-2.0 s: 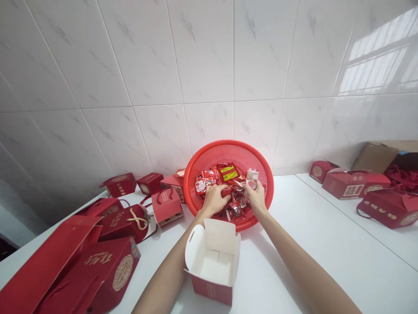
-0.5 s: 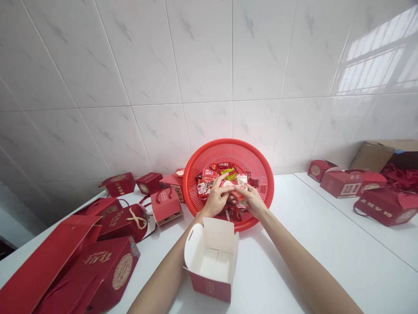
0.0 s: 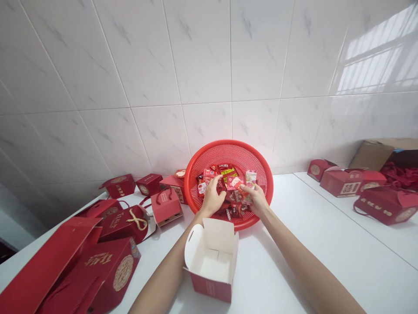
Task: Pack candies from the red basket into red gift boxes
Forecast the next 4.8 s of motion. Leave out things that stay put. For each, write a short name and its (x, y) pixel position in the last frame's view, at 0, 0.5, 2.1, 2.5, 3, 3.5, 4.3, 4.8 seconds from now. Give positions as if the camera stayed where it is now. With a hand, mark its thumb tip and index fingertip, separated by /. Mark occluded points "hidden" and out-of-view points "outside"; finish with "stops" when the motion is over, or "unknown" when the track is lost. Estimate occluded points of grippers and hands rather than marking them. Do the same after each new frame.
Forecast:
pink and white candy packet: (251, 180) (256, 173) (223, 244) (225, 257) stops
red candy packet: (233, 182) (242, 178) (214, 267) stops
left hand: (222, 192)/(224, 175) (227, 204)/(232, 191) (211, 227)/(212, 224) (212, 227)/(214, 224) (218, 217)/(218, 216) (226, 217)/(236, 202) (230, 183)/(233, 184) (231, 202)/(231, 200)
right hand: (239, 185)/(242, 182) (242, 175)/(244, 175) (216, 237)/(215, 241) (230, 231)/(220, 240) (221, 241)/(216, 247) (240, 184)/(237, 186) (233, 199)/(232, 189) (235, 181)/(238, 182)

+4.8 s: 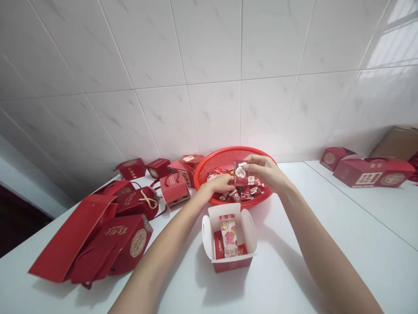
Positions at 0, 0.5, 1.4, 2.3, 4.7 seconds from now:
red gift box with white lining: (230, 242) (230, 242) (229, 249) (225, 262) hidden
dark red candy with white label: (240, 173) (215, 246) hidden hidden hidden
left hand: (236, 186)/(237, 185) (237, 188)/(236, 191) (214, 237)/(223, 230) (226, 249)/(225, 226) (121, 198)/(130, 194)
right hand: (242, 165)/(244, 167) (235, 202)/(229, 201) (247, 228)/(247, 213) (239, 256)/(230, 240) unknown

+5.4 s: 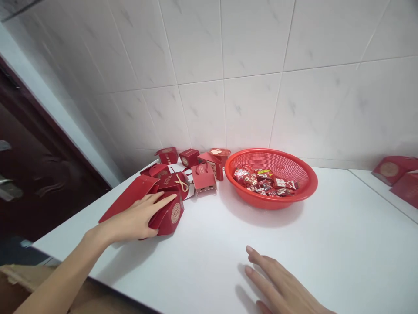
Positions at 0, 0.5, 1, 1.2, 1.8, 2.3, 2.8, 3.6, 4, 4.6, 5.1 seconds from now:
red gift box with cord handles and gold emblem: (163, 214) (244, 245) (270, 253) (273, 252) (269, 249) (266, 242) (269, 234) (275, 248) (270, 241) (267, 236) (267, 236)
left hand: (155, 230)/(173, 196) (242, 210)/(255, 201) (264, 221)/(262, 229) (267, 221)/(251, 233) (268, 268)/(269, 210) (254, 268)/(251, 210) (246, 268)/(252, 213) (258, 257)/(256, 207) (260, 205)/(261, 196) (262, 197)/(272, 190) (266, 177)/(263, 172)
right hand: (268, 291)/(247, 270) (281, 274)/(264, 245) (277, 262)/(265, 241) (285, 249)/(276, 229) (278, 237)/(274, 209) (278, 257)/(267, 228) (295, 247)/(280, 230) (300, 263)/(289, 239) (295, 265)/(279, 224) (312, 217)/(300, 216) (306, 219)/(297, 221)

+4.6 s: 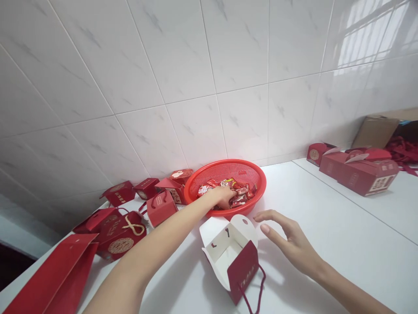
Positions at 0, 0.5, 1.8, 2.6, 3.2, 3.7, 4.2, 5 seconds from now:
left hand: (229, 212)/(238, 201) (226, 191)/(225, 186) (221, 193)/(223, 183) (242, 198)/(247, 193) (230, 181)/(223, 179) (224, 169)/(221, 176) (226, 169)/(224, 170) (222, 192)/(225, 188)
right hand: (261, 224)/(255, 225) (260, 226)/(254, 231) (260, 225)/(254, 229) (259, 228)/(254, 231) (259, 232)/(254, 236) (260, 232)/(254, 236) (259, 233)/(254, 237) (260, 237)/(257, 246)

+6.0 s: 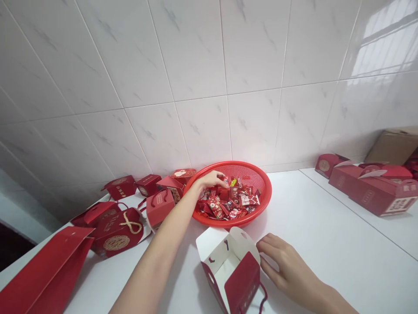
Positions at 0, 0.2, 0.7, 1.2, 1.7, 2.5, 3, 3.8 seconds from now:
red candy packet with cartoon figure: hidden hidden (221, 181) (229, 182) (278, 211) (275, 223) (279, 215) (274, 225)
bunch of small red and orange candies: hidden hidden (218, 170) (225, 170) (267, 193) (259, 220) (255, 214) (222, 232)
left hand: (229, 189)/(225, 182) (232, 167)/(225, 172) (228, 160)/(226, 171) (231, 181)/(229, 172) (277, 209)/(271, 193) (277, 232)/(273, 217) (274, 221)/(269, 213) (229, 238)/(233, 221)
right hand: (262, 253)/(259, 264) (263, 253)/(258, 264) (262, 253)/(259, 264) (261, 250)/(256, 256) (282, 221)/(272, 219) (282, 226)/(275, 219) (290, 218)/(277, 213) (284, 224)/(277, 222)

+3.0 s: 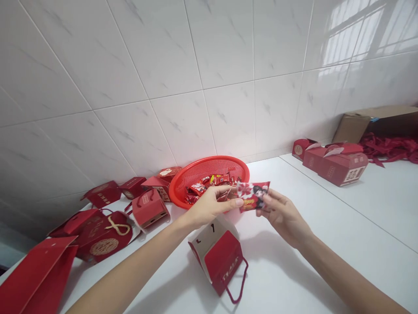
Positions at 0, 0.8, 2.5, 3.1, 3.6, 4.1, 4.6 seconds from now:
red gift box with cord handles and gold emblem: (218, 256) (218, 256) (219, 260) (218, 256) (214, 256) (213, 260) (210, 268)
red candy packet with cartoon figure: (253, 195) (250, 205) hidden (210, 252) (205, 256) hidden hidden
bunch of small red and orange candies: (226, 195) (198, 214) (182, 282) (182, 282) (182, 282) hidden hidden
left hand: (247, 201)/(246, 196) (210, 221)/(214, 207) (200, 282)/(196, 222) (199, 280)/(195, 220) (198, 278)/(197, 220) (200, 273)/(205, 232) (201, 264)/(205, 249)
right hand: (260, 196)/(252, 194) (257, 202)/(253, 203) unknown

